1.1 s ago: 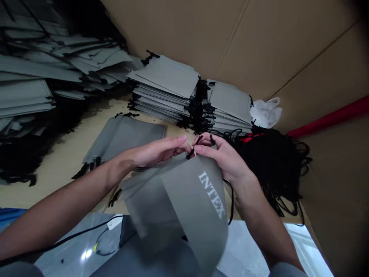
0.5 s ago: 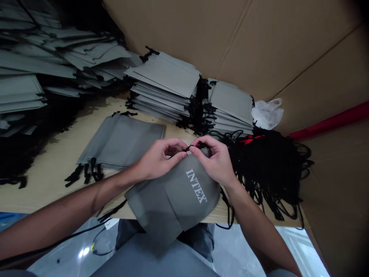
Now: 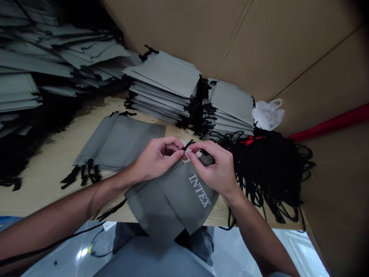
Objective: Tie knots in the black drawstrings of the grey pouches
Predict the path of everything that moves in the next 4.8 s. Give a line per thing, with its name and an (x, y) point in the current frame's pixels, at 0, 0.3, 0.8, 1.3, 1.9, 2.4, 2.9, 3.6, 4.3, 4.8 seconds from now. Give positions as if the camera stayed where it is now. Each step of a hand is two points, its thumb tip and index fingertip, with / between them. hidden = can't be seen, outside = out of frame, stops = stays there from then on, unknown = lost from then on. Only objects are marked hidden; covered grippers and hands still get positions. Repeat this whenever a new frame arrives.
grey INTEX drawstring pouch: (189, 195) (189, 195) (191, 196) (192, 198) (191, 197) (190, 198) (191, 205) (192, 198) (189, 203) (190, 200)
grey drawstring pouch: (153, 205) (155, 208) (156, 209) (156, 210) (155, 213) (154, 214) (151, 217) (155, 212) (148, 212) (152, 213)
left hand: (188, 154)/(184, 151) (184, 155)/(188, 157) (182, 158)/(186, 153) (182, 159)/(187, 159) (182, 162)/(184, 161) (181, 161)/(183, 163) (182, 166)/(182, 166) (181, 164)/(184, 164) (183, 166)/(182, 167) (180, 163)/(183, 165)
right hand: (192, 153)/(189, 153) (191, 156)/(187, 155) (191, 157)/(189, 154) (189, 160)/(187, 156) (189, 160)/(186, 158) (189, 161)/(185, 159) (188, 164)/(186, 162) (191, 161)/(188, 159) (190, 165)/(188, 163) (188, 163)/(183, 162)

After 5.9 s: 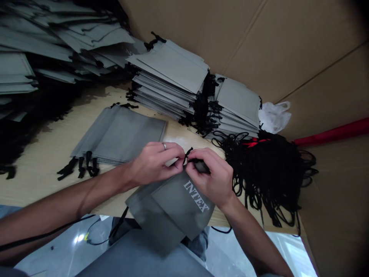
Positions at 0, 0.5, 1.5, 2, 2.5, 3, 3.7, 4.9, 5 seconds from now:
grey INTEX drawstring pouch: (184, 202) (184, 197) (197, 203) (196, 204) (194, 200) (192, 200) (191, 202) (189, 202) (189, 199)
grey drawstring pouch: (151, 215) (151, 207) (154, 204) (142, 197) (141, 197) (140, 198) (142, 204) (143, 202) (143, 200)
left hand: (182, 158)/(184, 161) (192, 161)/(195, 149) (190, 164)/(189, 167) (182, 167)/(177, 171) (185, 161)/(185, 163) (185, 163)/(180, 169) (177, 164)/(179, 169) (176, 155)/(178, 165) (177, 155)/(184, 162)
right hand: (192, 161)/(187, 160) (196, 158)/(194, 158) (192, 159)/(192, 156) (189, 166)/(190, 162) (191, 161)/(191, 154) (186, 166)/(183, 160) (184, 167)/(184, 164) (190, 162)/(190, 154) (191, 160)/(191, 155)

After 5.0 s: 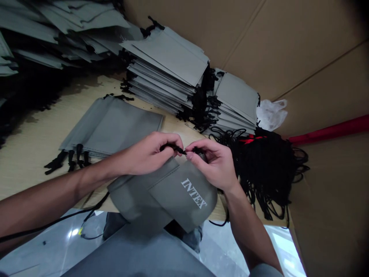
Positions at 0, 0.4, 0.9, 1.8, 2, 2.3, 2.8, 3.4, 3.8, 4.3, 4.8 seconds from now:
grey INTEX drawstring pouch: (184, 194) (184, 193) (182, 193) (193, 186) (196, 186) (196, 185) (196, 186) (197, 195) (197, 195) (195, 200) (193, 200)
grey drawstring pouch: (137, 195) (135, 197) (135, 197) (142, 192) (144, 192) (144, 192) (144, 193) (145, 196) stops
left hand: (174, 150)/(181, 157) (177, 152)/(183, 159) (184, 151)/(184, 147) (183, 146)/(188, 144) (183, 147)/(189, 144) (183, 147)/(189, 146) (181, 146)/(189, 145) (184, 155)/(186, 148) (180, 153)/(183, 154) (179, 156)/(169, 166) (174, 153)/(162, 161)
right hand: (188, 155)/(188, 150) (184, 155)/(185, 149) (190, 152)/(190, 146) (197, 152)/(198, 148) (197, 153)/(197, 149) (197, 153)/(197, 150) (197, 153)/(197, 150) (182, 157)/(183, 153) (185, 157)/(184, 152) (183, 162)/(185, 159) (183, 167)/(187, 152)

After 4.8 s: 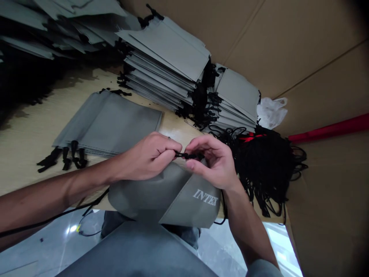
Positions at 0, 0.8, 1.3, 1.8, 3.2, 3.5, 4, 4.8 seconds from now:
grey INTEX drawstring pouch: (193, 199) (186, 203) (184, 188) (188, 185) (185, 187) (186, 187) (186, 187) (186, 192)
grey drawstring pouch: (145, 195) (140, 205) (134, 194) (140, 192) (143, 192) (143, 192) (142, 192) (142, 197)
left hand: (173, 151)/(161, 160) (172, 158)/(156, 165) (184, 148)/(185, 147) (184, 145)/(184, 140) (184, 148)/(183, 144) (183, 148)/(183, 144) (183, 147)/(182, 143) (186, 151)/(185, 148)
right hand: (182, 165)/(186, 150) (182, 166)/(185, 159) (196, 148)/(190, 141) (195, 148)/(191, 147) (187, 152)/(192, 153) (187, 151)/(193, 153) (186, 152)/(192, 153) (189, 150)/(186, 147)

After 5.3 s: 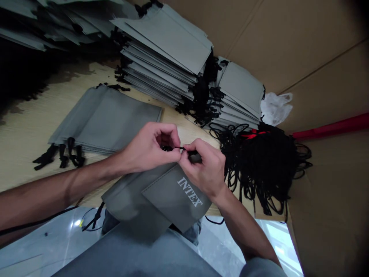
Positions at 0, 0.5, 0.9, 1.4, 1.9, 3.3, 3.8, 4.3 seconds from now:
grey INTEX drawstring pouch: (178, 195) (181, 196) (184, 195) (185, 196) (177, 196) (193, 192) (197, 201) (212, 187)
grey drawstring pouch: (134, 202) (134, 202) (137, 202) (137, 205) (133, 210) (144, 200) (138, 200) (176, 151)
left hand: (180, 154)/(179, 150) (182, 153)/(180, 146) (181, 154)/(181, 148) (179, 152)/(181, 149) (180, 152)/(176, 147) (185, 152)/(185, 150) (177, 161)/(178, 173) (174, 118)/(168, 111)
right hand: (186, 151)/(186, 156) (181, 149)/(184, 149) (183, 151)/(180, 150) (182, 150)/(181, 157) (171, 150)/(177, 153) (183, 154)/(183, 149) (187, 157)/(192, 154) (205, 155)/(214, 121)

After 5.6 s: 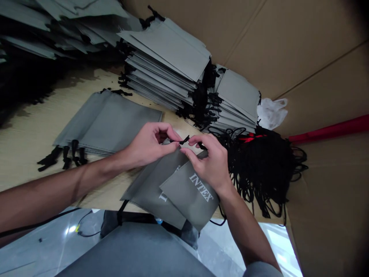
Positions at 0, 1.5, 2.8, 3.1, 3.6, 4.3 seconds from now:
grey INTEX drawstring pouch: (190, 191) (190, 195) (185, 194) (188, 195) (185, 198) (183, 195)
grey drawstring pouch: (153, 189) (152, 207) (149, 207) (150, 207) (145, 206) (146, 206)
left hand: (182, 146)/(178, 143) (178, 151)/(181, 154) (179, 152)/(175, 156) (178, 154)/(176, 158) (179, 150)/(180, 152) (177, 148)/(180, 151)
right hand: (184, 148)/(188, 145) (188, 152)/(184, 150) (185, 153)/(180, 152) (185, 154)/(181, 155) (185, 153)/(186, 149) (190, 150)/(187, 148)

